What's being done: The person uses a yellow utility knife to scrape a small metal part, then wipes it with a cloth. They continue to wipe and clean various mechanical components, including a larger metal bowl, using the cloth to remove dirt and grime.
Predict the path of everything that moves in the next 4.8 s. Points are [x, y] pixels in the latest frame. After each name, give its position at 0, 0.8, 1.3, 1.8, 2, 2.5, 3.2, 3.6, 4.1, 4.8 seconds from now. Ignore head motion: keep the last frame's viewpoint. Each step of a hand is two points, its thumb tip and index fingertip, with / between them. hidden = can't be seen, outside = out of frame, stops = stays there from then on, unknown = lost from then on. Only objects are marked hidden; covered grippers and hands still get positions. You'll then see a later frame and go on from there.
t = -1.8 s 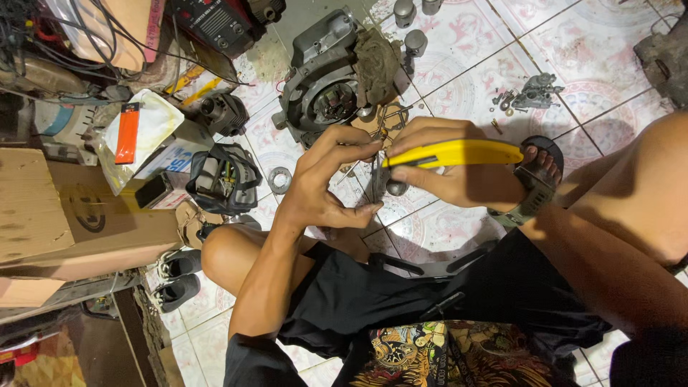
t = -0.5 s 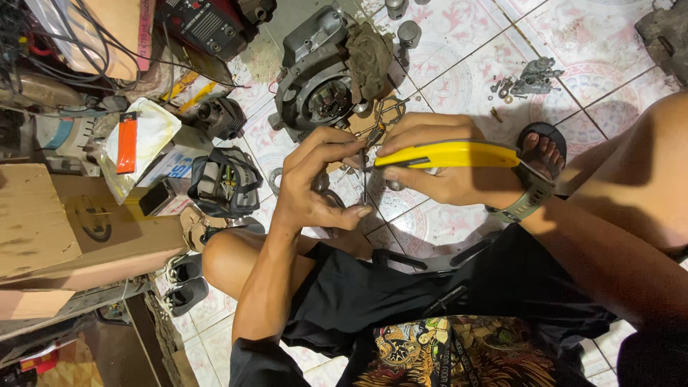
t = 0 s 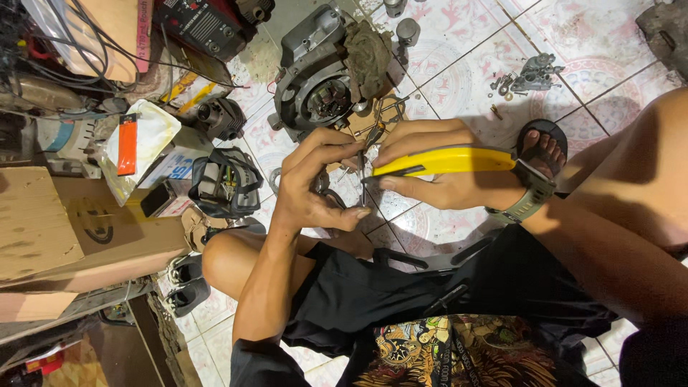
thin metal piston ring: [363, 180] [365, 178] [364, 177] [360, 177] [361, 177] [363, 176] [359, 171] [361, 170] [363, 165] [366, 163]
left hand: [371, 211]/[360, 145] [375, 210]/[362, 148] [372, 210]/[358, 147] [372, 209]/[356, 144] [373, 209]/[358, 144] [368, 211]/[358, 143] [367, 202]/[359, 143] [364, 199]/[359, 144] [368, 196]/[364, 141] [363, 186]/[367, 140]
right hand: [379, 178]/[374, 168] [377, 178]/[376, 168] [381, 172]/[379, 167] [384, 168]/[382, 162] [384, 169]/[382, 164] [386, 175]/[383, 170] [386, 163]/[386, 155] [385, 163]/[383, 155] stops

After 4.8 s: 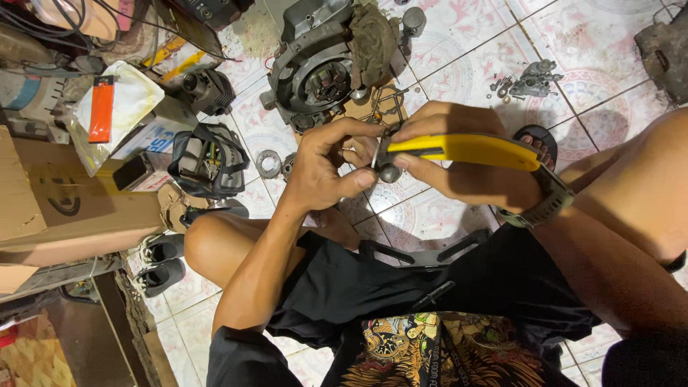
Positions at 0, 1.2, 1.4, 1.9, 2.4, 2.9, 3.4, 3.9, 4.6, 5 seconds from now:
yellow utility knife: [462, 148] [466, 157] [497, 149] [434, 180] [422, 175] [420, 180] [431, 173] [453, 119] [431, 138] [429, 145]
thin metal piston ring: [377, 153] [373, 150] [363, 153] [367, 152] [366, 148] [368, 146] [369, 134] [354, 122] [346, 96] [347, 97]
left hand: [373, 177]/[378, 129] [369, 168]/[376, 122] [358, 164]/[369, 120] [356, 140]/[375, 144] [360, 131]/[372, 156] [365, 137]/[374, 139] [367, 144]/[357, 102] [360, 138]/[340, 82] [358, 123]/[327, 83] [359, 119]/[332, 79]
right hand: [397, 155]/[396, 142] [400, 158]/[397, 147] [418, 141]/[421, 127] [426, 131]/[376, 129] [426, 127]/[385, 130] [416, 148]/[382, 137] [401, 181]/[380, 146] [429, 165]/[387, 147] [429, 160]/[438, 142] [404, 67]/[411, 85]

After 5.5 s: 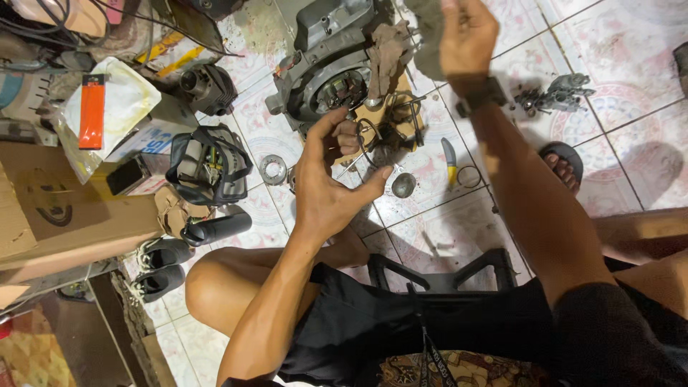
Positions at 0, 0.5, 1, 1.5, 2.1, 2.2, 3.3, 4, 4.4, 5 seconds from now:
thin metal piston ring: [368, 142] [377, 149] [380, 157] [385, 168] hidden hidden [369, 150] [374, 150] [376, 152] [378, 155]
dirty olive-green cloth: [430, 38] [397, 138] [389, 171] [386, 162] [399, 151] [399, 151] [390, 165] [396, 174] [392, 146] [387, 154]
left hand: [386, 169]/[343, 110] [387, 177]/[354, 123] [380, 184]/[373, 154] [392, 200]/[368, 150] [370, 166]/[368, 170] [370, 169]/[366, 174] [363, 170]/[362, 175] [365, 168]/[365, 166] [372, 158]/[368, 161] [367, 164]/[367, 172]
right hand: outside/[441, 4] [403, 137]/[405, 132] [373, 149]/[375, 138] [374, 157]/[391, 145] [386, 147]/[404, 135] [385, 147]/[400, 134] [378, 133]/[388, 137] [383, 135]/[389, 145] [382, 148]/[391, 138] [384, 149]/[398, 138]

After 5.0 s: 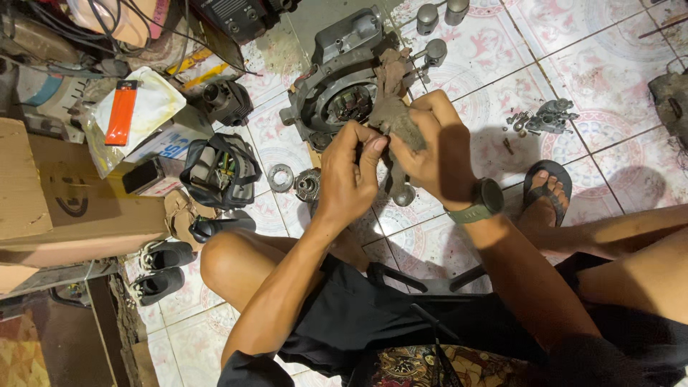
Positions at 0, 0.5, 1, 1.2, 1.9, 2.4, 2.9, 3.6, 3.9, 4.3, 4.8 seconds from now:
thin metal piston ring: [389, 131] [390, 133] [389, 132] [388, 132] [386, 132] [375, 129] [365, 125] [356, 134] [367, 134] [362, 136] [357, 138]
dirty olive-green cloth: [397, 129] [396, 144] [392, 129] [393, 128] [392, 147] [399, 133] [421, 108] [386, 157] [399, 159] [394, 161] [400, 141]
left hand: [379, 136]/[378, 145] [385, 143]/[383, 150] [381, 136]/[389, 152] [381, 137]/[389, 153] [376, 141]/[386, 155] [374, 136]/[388, 154] [332, 124]/[349, 141] [336, 120]/[352, 132] [376, 138]/[355, 95] [394, 178]/[378, 110] [316, 127]/[378, 125]
right hand: [394, 129]/[407, 119] [393, 118]/[399, 124] [394, 138]/[396, 119] [399, 139]/[403, 118] [387, 125]/[392, 136] [401, 122]/[408, 130] [463, 73]/[444, 88] [391, 142]/[398, 164] [405, 134]/[401, 145] [393, 124]/[382, 138] [432, 109]/[425, 128]

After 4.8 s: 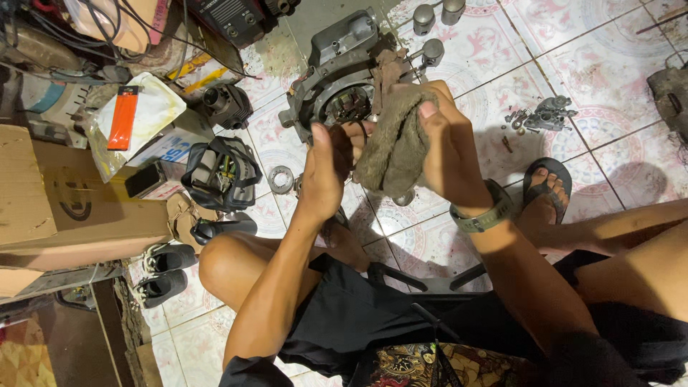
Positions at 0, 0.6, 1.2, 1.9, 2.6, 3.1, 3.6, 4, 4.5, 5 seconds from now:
dirty olive-green cloth: [394, 142] [382, 157] [389, 155] [385, 160] [389, 152] [379, 161] [386, 161] [378, 162] [381, 157] [375, 164]
left hand: [311, 129]/[373, 126] [335, 147]/[369, 147] [326, 144]/[374, 142] [330, 152]/[369, 161] [344, 153]/[374, 151] [340, 151]/[368, 165] [351, 149]/[378, 153] [339, 147]/[363, 144] [336, 155]/[366, 156] [338, 160]/[368, 158]
right hand: [426, 109]/[420, 129] [367, 142]/[369, 130] [385, 135]/[390, 122] [370, 143]/[377, 138] [369, 140]/[380, 146] [365, 145]/[371, 154] [377, 146]/[382, 149] [374, 149]/[374, 147] [365, 144]/[375, 150] [365, 150]/[372, 158]

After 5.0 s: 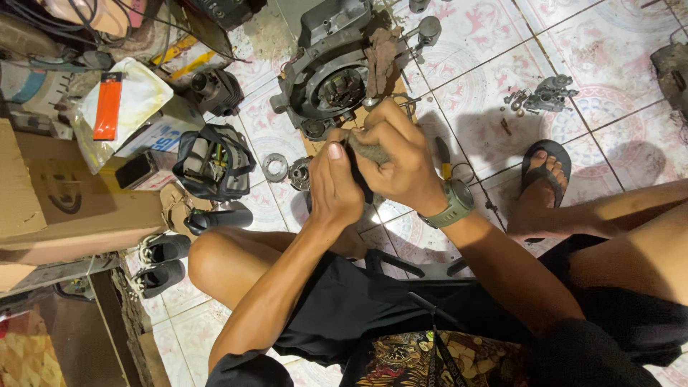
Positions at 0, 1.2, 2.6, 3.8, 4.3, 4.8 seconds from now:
left hand: [330, 146]/[362, 143] [333, 138]/[361, 142] [341, 127]/[363, 143] [329, 128]/[347, 125] [328, 143]/[355, 146] [341, 111]/[369, 138]
right hand: [358, 134]/[365, 144] [365, 128]/[373, 130] [355, 134]/[365, 139] [358, 126]/[352, 123] [350, 132]/[348, 120] [359, 130]/[352, 125]

